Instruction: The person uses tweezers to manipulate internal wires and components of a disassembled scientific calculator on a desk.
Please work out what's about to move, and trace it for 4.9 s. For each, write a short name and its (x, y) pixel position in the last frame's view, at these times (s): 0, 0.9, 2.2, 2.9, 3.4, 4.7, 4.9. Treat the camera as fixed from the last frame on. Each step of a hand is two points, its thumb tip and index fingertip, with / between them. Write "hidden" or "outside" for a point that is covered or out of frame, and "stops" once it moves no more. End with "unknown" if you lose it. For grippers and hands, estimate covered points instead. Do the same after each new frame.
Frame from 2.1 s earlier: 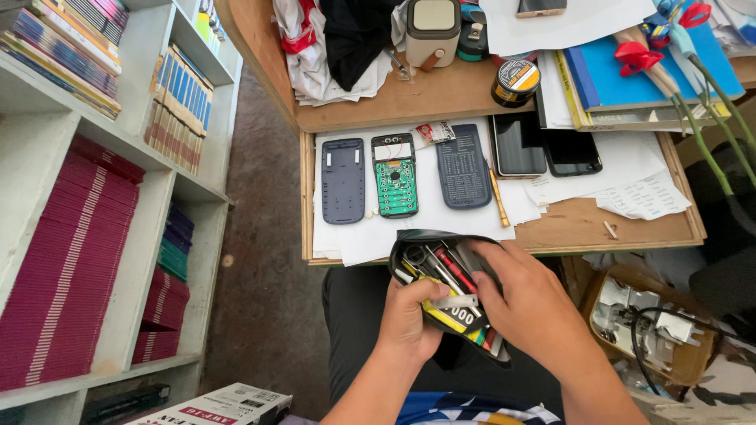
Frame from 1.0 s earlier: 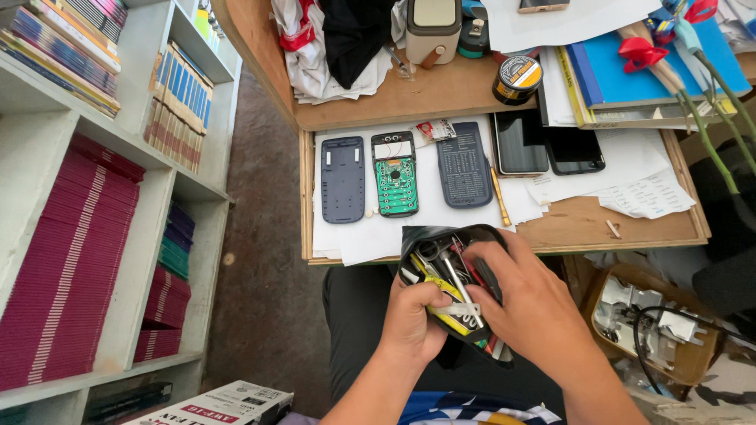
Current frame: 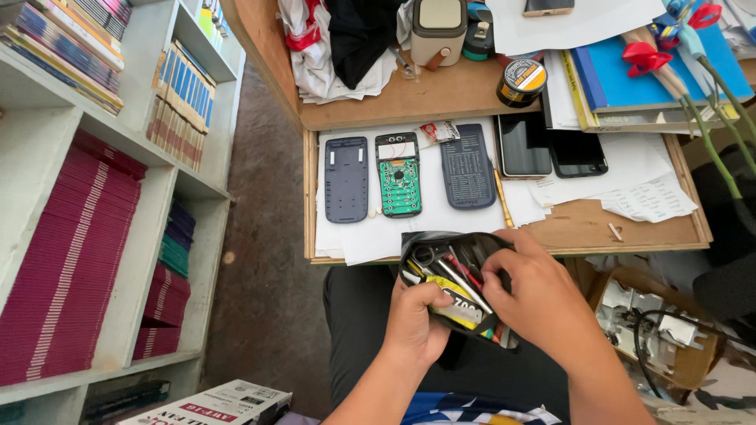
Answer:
black zippered tool pouch: (457, 287) (450, 279) (456, 278) (460, 268) (468, 260) (561, 184) (541, 173)
left hand: (447, 301)/(444, 270) (442, 298)/(434, 263) (446, 290)/(440, 257) (451, 278)/(437, 244) (456, 267)/(442, 241) (479, 165)/(524, 148) (500, 147)/(512, 139)
right hand: (489, 277)/(488, 278) (500, 269)/(498, 264) (477, 247)/(468, 239) (474, 243)/(472, 214) (526, 197)/(522, 194) (575, 225)/(601, 217) (548, 217)/(571, 191)

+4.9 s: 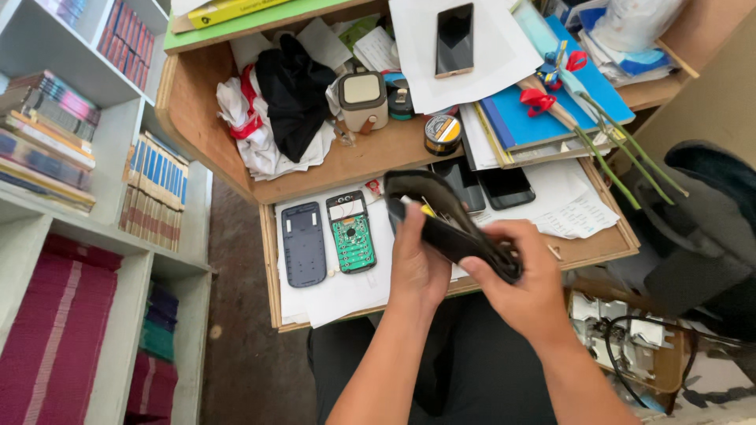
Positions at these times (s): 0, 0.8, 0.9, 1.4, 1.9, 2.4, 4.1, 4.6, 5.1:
black zippered tool pouch: (449, 224) (444, 94) (433, 56) (424, 79) (435, 88) stops
metal tweezers: hidden hidden hidden hidden (397, 242) (414, 269) (415, 257) stops
left hand: (416, 204)/(432, 192) (380, 186)/(393, 175) (383, 187)/(400, 177) (393, 205)/(400, 193) (351, 343)/(348, 326) (311, 375)/(312, 362) unknown
right hand: (469, 259)/(484, 233) (462, 104)/(465, 99) (443, 71)/(450, 61) (427, 121)/(433, 97) (406, 245)/(392, 243) (420, 274)/(416, 268) unknown

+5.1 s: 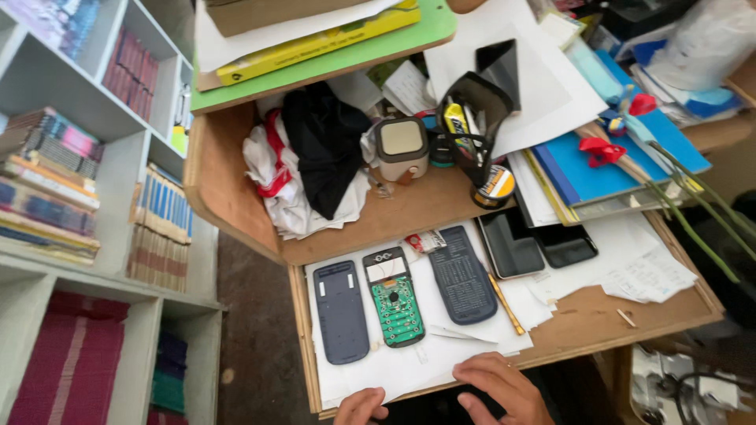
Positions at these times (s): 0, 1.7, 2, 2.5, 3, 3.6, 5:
metal tweezers: (462, 335) (450, 336) (444, 330) (445, 334) (447, 337) (447, 337) hidden
silver button cell battery: hidden hidden hidden (388, 358) (388, 358) (388, 358) (415, 356)
left hand: (379, 420)/(386, 394) (512, 383)/(510, 372) outside (343, 366)/(344, 358) (373, 352)/(370, 340) (354, 370)/(352, 357) (388, 366)/(385, 354)
right hand: (461, 391)/(456, 374) (465, 338)/(456, 334) (451, 324)/(443, 321) (421, 341)/(414, 336) (462, 353)/(458, 344) (394, 374)/(390, 364) (411, 353)/(405, 356)

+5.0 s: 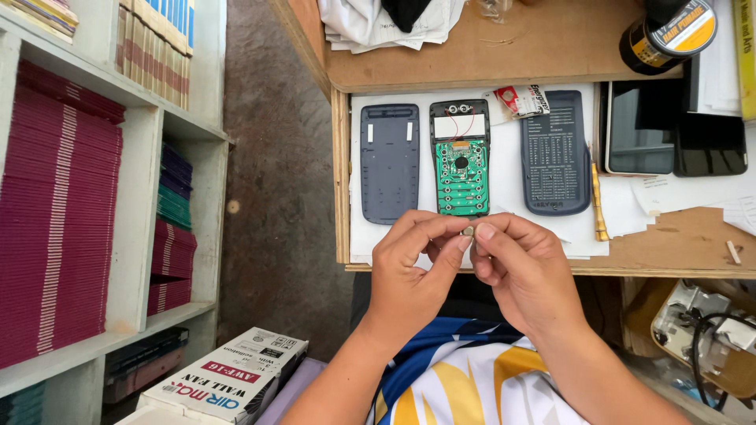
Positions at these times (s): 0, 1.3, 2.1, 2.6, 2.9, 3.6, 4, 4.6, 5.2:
silver button cell battery: (468, 231) (540, 170) (537, 179) (533, 182) (530, 180) (519, 178) (513, 179) (505, 180) (505, 182)
left hand: (466, 235)/(467, 222) (562, 179)/(566, 178) (564, 200)/(562, 192) (562, 210)/(558, 204) (559, 209)/(560, 203) (547, 200)/(545, 188) (539, 201)/(536, 187) (529, 201)/(526, 185) (529, 201)/(526, 185)
right hand: (481, 227)/(471, 229) (593, 180)/(584, 160) (590, 190)/(568, 168) (580, 197)/(552, 174) (575, 196)/(551, 175) (570, 187)/(544, 169) (561, 184)/(536, 167) (551, 183)/(525, 167) (550, 184)/(524, 168)

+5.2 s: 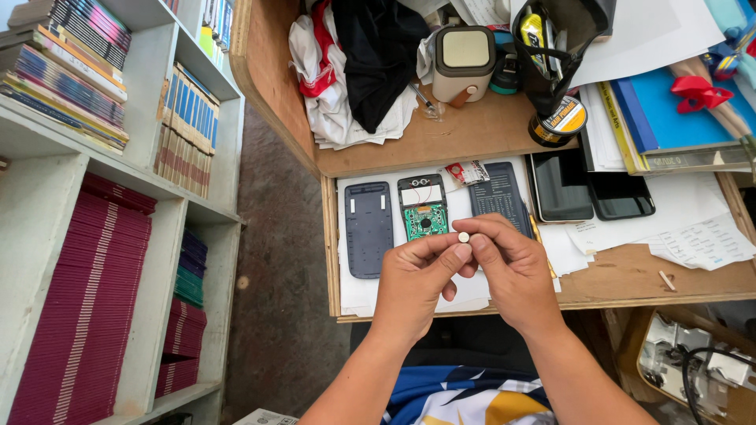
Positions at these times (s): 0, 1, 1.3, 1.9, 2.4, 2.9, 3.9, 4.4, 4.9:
silver button cell battery: (463, 237) (453, 239) (446, 239) (443, 240) (442, 241) (440, 241) (443, 267) (444, 274) (458, 274)
left hand: (468, 248)/(467, 236) (459, 252)/(457, 239) (454, 254)/(452, 240) (447, 252)/(446, 238) (446, 250)/(445, 238) (447, 251)/(446, 239) (443, 273)/(451, 268) (445, 289)/(453, 276) (414, 302)/(411, 284)
right hand: (479, 233)/(460, 223) (470, 233)/(450, 226) (463, 234)/(444, 227) (457, 233)/(441, 227) (455, 233)/(439, 227) (455, 235)/(439, 229) (450, 272)/(439, 256) (451, 279)/(444, 267) (461, 275)/(458, 268)

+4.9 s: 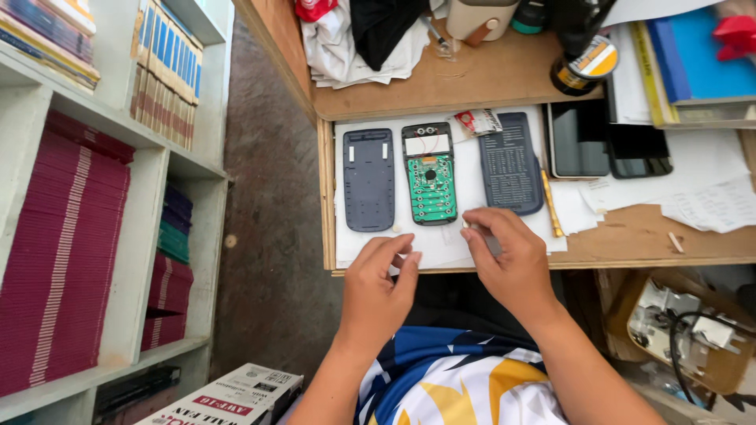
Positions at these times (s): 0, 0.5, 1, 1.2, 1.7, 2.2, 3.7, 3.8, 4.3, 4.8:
metal tweezers: hidden hidden hidden hidden (521, 228) (521, 228) (486, 211) (491, 213) (523, 215) (523, 215)
silver button cell battery: (465, 224) (456, 220) (457, 219) (453, 224) (448, 227) (447, 227) (366, 176) stops
silver button cell battery: (396, 229) (396, 229) hidden hidden hidden (400, 235) (354, 180) stops
left hand: (415, 254)/(414, 235) (381, 238)/(385, 221) (390, 240)/(393, 227) (390, 240)/(393, 228) (391, 234)/(392, 229) (402, 240)/(393, 232) (419, 241)/(411, 214) (426, 242)/(416, 211) (434, 242)/(417, 202) (438, 263)/(426, 218)
right hand: (467, 227)/(464, 219) (462, 225)/(459, 216) (460, 224)/(461, 215) (456, 228)/(455, 218) (452, 231)/(452, 222) (451, 231)/(450, 221) (505, 226)/(495, 215) (520, 228)/(503, 217) (469, 240)/(465, 217) (452, 244)/(450, 219)

